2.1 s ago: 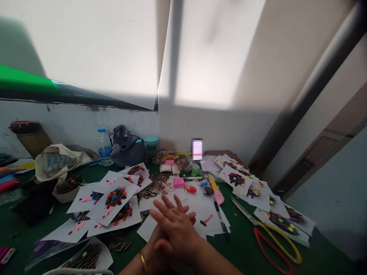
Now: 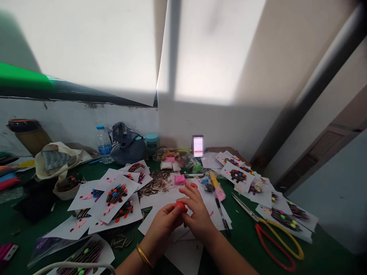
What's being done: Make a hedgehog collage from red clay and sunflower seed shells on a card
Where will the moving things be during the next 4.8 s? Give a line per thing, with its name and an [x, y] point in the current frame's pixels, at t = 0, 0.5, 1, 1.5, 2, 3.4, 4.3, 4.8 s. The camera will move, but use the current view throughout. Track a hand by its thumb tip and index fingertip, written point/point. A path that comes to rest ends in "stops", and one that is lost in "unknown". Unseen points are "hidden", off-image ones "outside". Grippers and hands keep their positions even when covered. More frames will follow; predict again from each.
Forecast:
left hand: [181, 205]/[185, 208] [181, 206]/[177, 194] [180, 205]/[182, 206] [182, 208]/[182, 206] [182, 209]/[181, 198] [179, 205]/[181, 204] [180, 207]/[182, 203] [176, 202]/[179, 201]
right hand: [182, 211]/[176, 203] [179, 209]/[177, 197] [175, 215]/[172, 204] [177, 213]/[176, 211] [178, 210]/[175, 210] [176, 212]/[178, 214] [176, 212]/[174, 214] [178, 208]/[177, 209]

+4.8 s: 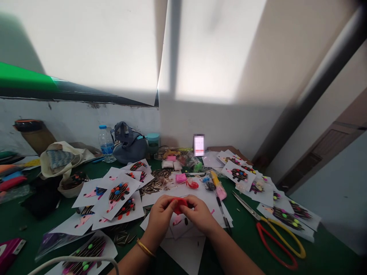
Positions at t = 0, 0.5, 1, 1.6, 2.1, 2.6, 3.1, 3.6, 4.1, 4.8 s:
left hand: [177, 199]/[180, 199] [180, 203]/[182, 198] [176, 199]/[179, 201] [181, 203]/[183, 203] [175, 197]/[180, 195] [176, 198]/[176, 192] [181, 202]/[181, 200] [176, 198]/[177, 198] [178, 199]/[178, 197] [176, 198]/[179, 196]

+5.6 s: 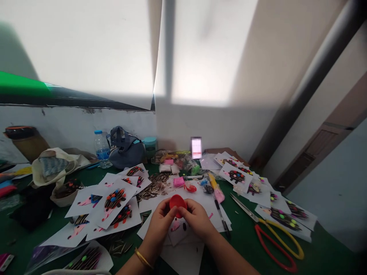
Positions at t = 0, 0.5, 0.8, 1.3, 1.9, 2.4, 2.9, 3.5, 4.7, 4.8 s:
red clay piece: [177, 205] [183, 210] [182, 210] [180, 211] [171, 211] [174, 211] [174, 212] [173, 213] [177, 221] [176, 221]
scissors with red and yellow handles: [261, 224] [261, 224] [261, 224] [261, 224] [261, 224] [261, 224] [260, 232] [203, 245] [201, 255] [201, 254]
left hand: [177, 205]/[176, 200] [184, 211]/[183, 208] [184, 212]/[183, 210] [184, 211]/[181, 206] [175, 204]/[175, 204] [178, 205]/[176, 204] [176, 206]/[175, 205] [175, 207]/[175, 207] [178, 214]/[178, 210] [178, 213]/[178, 210]
right hand: [178, 207]/[177, 210] [183, 203]/[183, 205] [181, 205]/[181, 204] [182, 204]/[182, 202] [179, 210]/[177, 203] [271, 237]/[266, 226] [273, 250]/[265, 230] [211, 269]/[202, 235] outside/[197, 239] [202, 274]/[197, 239]

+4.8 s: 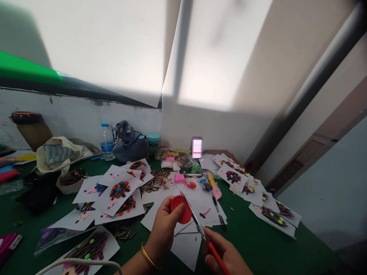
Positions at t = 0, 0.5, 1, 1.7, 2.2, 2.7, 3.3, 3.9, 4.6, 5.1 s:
red clay piece: [181, 209] [184, 210] [184, 208] [188, 211] [187, 211] [189, 212] [189, 209] [188, 208] stops
scissors with red and yellow handles: [205, 237] [209, 237] [242, 218] stops
left hand: [184, 203]/[183, 201] [185, 203]/[184, 202] [185, 202]/[184, 200] [189, 207]/[187, 207] [188, 205]/[186, 200] [188, 207]/[188, 206] [188, 208]/[186, 204] [191, 210]/[189, 210] [189, 207]/[185, 201] [186, 203]/[181, 197]
right hand: [205, 253]/[198, 228] [205, 247]/[202, 229] [243, 222]/[245, 212] [196, 216]/[193, 212] [190, 209]/[188, 211] [191, 210]/[190, 212] [192, 209]/[191, 210] [192, 208]/[190, 211] [194, 205]/[190, 206] [194, 209]/[190, 197]

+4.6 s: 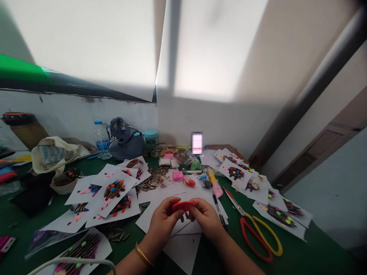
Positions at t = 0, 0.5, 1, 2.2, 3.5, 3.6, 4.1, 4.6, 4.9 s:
red clay piece: [183, 206] [182, 207] [183, 207] [181, 202] [181, 215] [181, 216] [182, 217] [179, 211] [180, 209]
scissors with red and yellow handles: [247, 217] [247, 217] [247, 217] [246, 217] [211, 245] [211, 244] [216, 246] [248, 215] [245, 217]
left hand: [184, 209]/[180, 201] [181, 204]/[177, 197] [184, 208]/[183, 207] [181, 205]/[180, 197] [184, 214]/[184, 209] [185, 214]/[184, 210] [186, 214]/[185, 212] [182, 208]/[183, 203] [185, 211]/[184, 203]
right hand: [190, 206]/[186, 206] [190, 210]/[187, 196] [188, 208]/[186, 197] [252, 229]/[252, 217] outside/[204, 229] [217, 274]/[204, 230] [213, 263]/[208, 236] [247, 222]/[250, 209] [247, 223]/[247, 216]

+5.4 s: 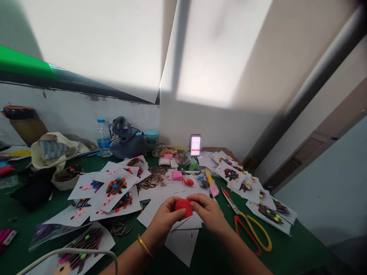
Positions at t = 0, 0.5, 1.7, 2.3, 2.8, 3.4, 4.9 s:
red clay piece: [183, 208] [181, 209] [184, 207] [184, 201] stops
left hand: [188, 209]/[186, 203] [186, 204]/[184, 206] [185, 203]/[183, 203] [186, 204]/[183, 203] [180, 197]/[179, 199] [181, 197]/[180, 200] [178, 214]/[177, 193]

